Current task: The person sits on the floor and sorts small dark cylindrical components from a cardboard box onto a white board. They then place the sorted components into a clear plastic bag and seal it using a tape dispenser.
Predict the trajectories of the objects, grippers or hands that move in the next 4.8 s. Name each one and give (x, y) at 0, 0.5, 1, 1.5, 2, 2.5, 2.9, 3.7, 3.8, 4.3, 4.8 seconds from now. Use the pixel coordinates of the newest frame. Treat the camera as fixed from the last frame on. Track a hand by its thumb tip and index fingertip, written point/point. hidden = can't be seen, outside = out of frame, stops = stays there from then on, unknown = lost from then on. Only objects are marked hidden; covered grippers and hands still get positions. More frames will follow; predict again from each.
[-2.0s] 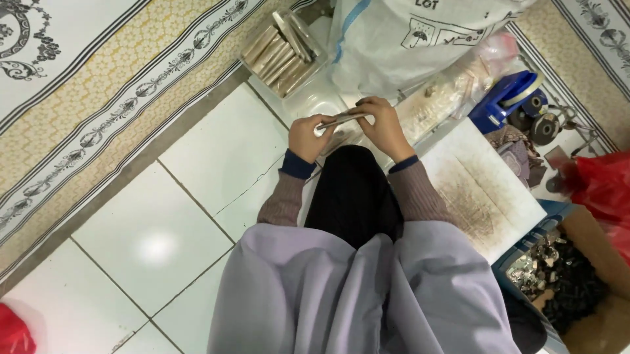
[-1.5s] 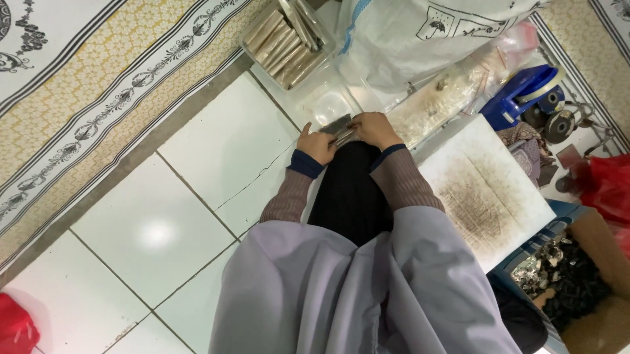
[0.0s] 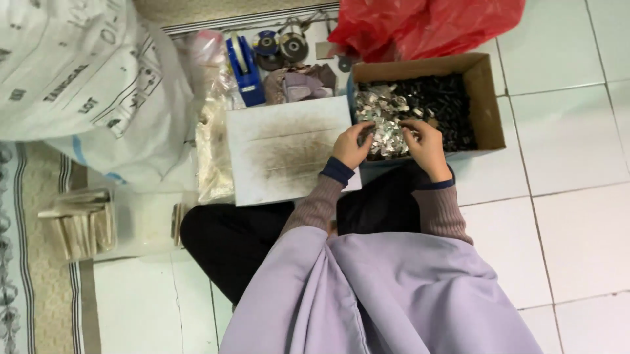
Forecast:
small dark cylinder: hidden hidden hidden hidden (366, 127) (282, 155) (289, 143) stops
small dark cylinder: hidden hidden hidden hidden (390, 117) (303, 148) (304, 145) (306, 138) stops
left hand: (372, 134)/(374, 123) (404, 117)/(402, 107) (401, 126)/(402, 122) (401, 110)/(404, 102) (366, 129)/(367, 123) (285, 148)/(283, 148) (319, 132)/(318, 126) (401, 117)/(403, 114) (399, 117)/(400, 117) (403, 109)/(396, 102) (346, 151)/(342, 145)
right hand: (405, 127)/(400, 121) (438, 115)/(441, 107) (436, 120)/(440, 115) (449, 108)/(454, 100) (384, 120)/(388, 114) (304, 152)/(298, 139) (337, 133)/(340, 114) (416, 125)/(415, 127) (415, 126)/(413, 128) (418, 111)/(423, 110) (405, 105)/(408, 102)

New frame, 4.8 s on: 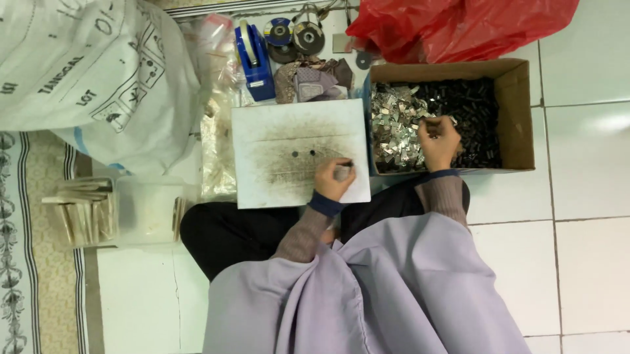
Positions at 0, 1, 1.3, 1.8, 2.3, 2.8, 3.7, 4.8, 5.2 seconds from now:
small dark cylinder: (348, 164) (297, 168) stops
small dark cylinder: (426, 122) (315, 152) stops
small dark cylinder: hidden hidden hidden hidden hidden hidden hidden (413, 131) (301, 169)
small dark cylinder: hidden hidden hidden hidden hidden hidden hidden (437, 112) (380, 146)
left hand: (353, 167)/(349, 161) (306, 165)/(289, 154) (336, 149)/(326, 138) (415, 127)/(418, 117) (414, 126)/(420, 119) (418, 130)/(421, 121) (410, 113)/(407, 109) (412, 136)/(417, 129) (307, 170)/(308, 166)
right hand: (422, 122)/(426, 120) (348, 146)/(351, 133) (429, 120)/(437, 110) (434, 133)/(431, 128) (426, 133)/(424, 136) (426, 135)/(431, 132) (439, 113)/(441, 104) (434, 113)/(439, 108) (379, 150)/(381, 142)

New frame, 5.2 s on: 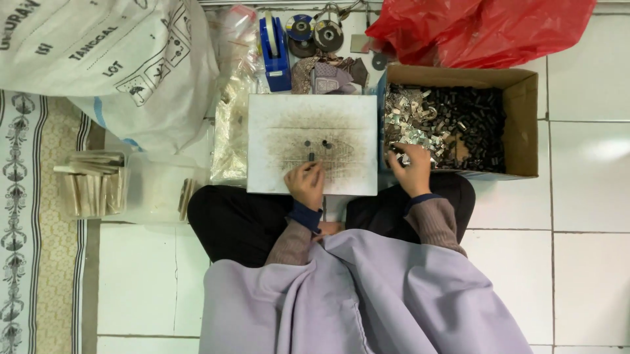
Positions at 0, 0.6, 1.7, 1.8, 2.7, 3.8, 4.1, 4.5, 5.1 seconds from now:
small dark cylinder: (314, 165) (304, 156) (313, 150) stops
small dark cylinder: (393, 148) (317, 158) (324, 150) stops
small dark cylinder: hidden hidden hidden hidden (399, 151) (308, 147) stops
small dark cylinder: hidden hidden hidden hidden (494, 123) (338, 147) stops
left hand: (319, 166)/(321, 162) (299, 163)/(299, 153) (426, 125)/(428, 121) (425, 125)/(426, 125) (403, 152)/(398, 152) (323, 138)/(323, 133) (426, 121)/(427, 113) (423, 128)/(426, 119) (433, 125)/(436, 121)
right hand: (390, 153)/(394, 145) (318, 162)/(324, 153) (456, 130)/(460, 124) (456, 129)/(460, 124) (492, 122)/(497, 118) (388, 134)/(394, 123) (477, 114)/(479, 110) (456, 115)/(461, 111) (462, 114)/(473, 107)

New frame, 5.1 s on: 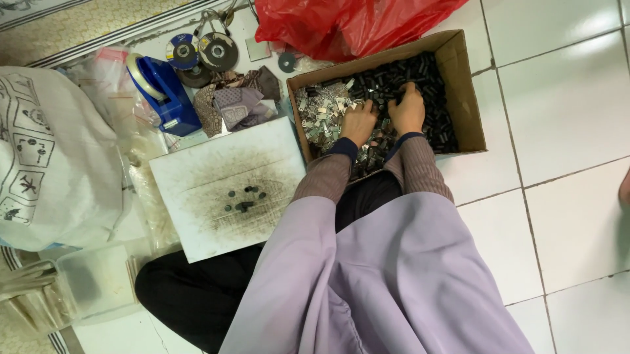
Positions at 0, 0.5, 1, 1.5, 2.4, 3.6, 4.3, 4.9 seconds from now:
small dark cylinder: hidden hidden hidden (351, 145) (230, 201) stops
left hand: (370, 116)/(373, 110) (369, 116)/(368, 118) (378, 112)/(378, 102) (351, 145)/(355, 138) (235, 200)/(231, 194) (362, 121)/(361, 112) (358, 118)/(357, 113) (369, 122)/(365, 121)
right hand: (394, 100)/(403, 90) (397, 99)/(404, 90) (409, 97)/(413, 89) (388, 136)/(393, 133) (261, 195)/(259, 189) (404, 118)/(409, 109) (383, 111)/(388, 102) (393, 108)/(399, 101)

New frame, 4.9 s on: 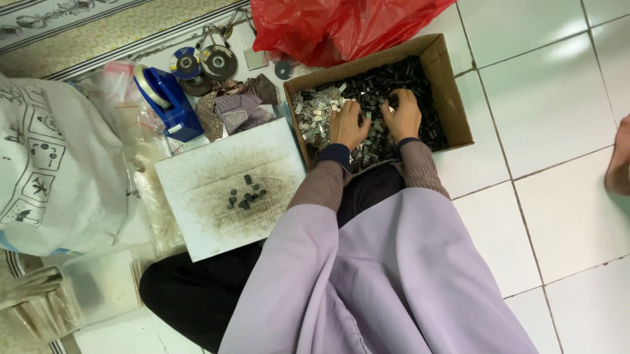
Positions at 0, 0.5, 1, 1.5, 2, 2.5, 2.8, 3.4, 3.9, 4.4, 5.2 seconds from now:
small dark cylinder: hidden (298, 178) (240, 209) (233, 215) (236, 208) (239, 200) stops
small dark cylinder: hidden (402, 124) (265, 199) (274, 197) (270, 196) stops
small dark cylinder: hidden hidden hidden hidden hidden hidden hidden hidden hidden (266, 155) (253, 181)
left hand: (364, 116)/(360, 116) (302, 174)/(299, 176) (250, 203)/(246, 203) (245, 205)/(242, 210) (322, 164)/(318, 154) (364, 105)/(364, 95) (360, 98)/(364, 87) (364, 99)/(369, 95) (361, 94)/(359, 83) (273, 158)/(267, 151) (257, 201)/(235, 196)
right hand: (386, 103)/(392, 96) (400, 121)/(404, 120) (268, 203)/(267, 192) (272, 199)/(272, 184) (401, 116)/(409, 108) (389, 96)/(390, 90) (375, 102)/(374, 95) (380, 105)/(377, 95) (386, 94)/(390, 91) (376, 119)/(380, 119) (285, 179)/(287, 170)

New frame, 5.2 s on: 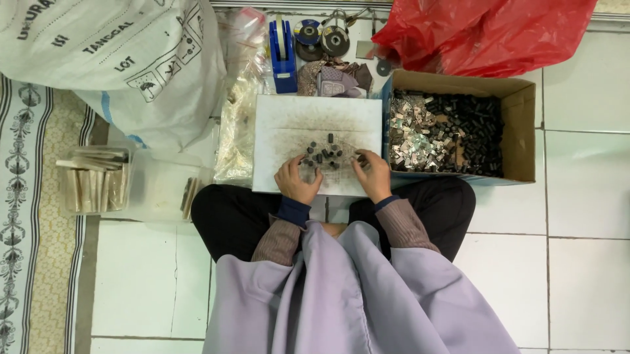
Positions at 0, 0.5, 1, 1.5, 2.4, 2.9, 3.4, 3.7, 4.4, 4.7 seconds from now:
small dark cylinder: (326, 148) (314, 159) stops
small dark cylinder: hidden hidden hidden hidden (414, 118) (346, 161) (296, 148) stops
small dark cylinder: hidden hidden hidden hidden (472, 110) (435, 152) (345, 146) stops
left hand: (316, 169)/(303, 156) (424, 120)/(428, 109) (417, 125)/(420, 118) (431, 114)/(432, 110) (415, 122)/(413, 112) (356, 160)/(349, 154) (300, 149)/(294, 140) (300, 152)/(290, 136) (430, 118)/(433, 110) (424, 116)/(432, 107)
right hand: (351, 159)/(355, 152) (475, 125)/(480, 119) (445, 134)/(445, 125) (438, 129)/(443, 122) (465, 115)/(476, 107) (431, 152)/(436, 146) (346, 152)/(347, 136) (371, 149)/(374, 130) (450, 131)/(451, 124) (441, 132)/(442, 126)

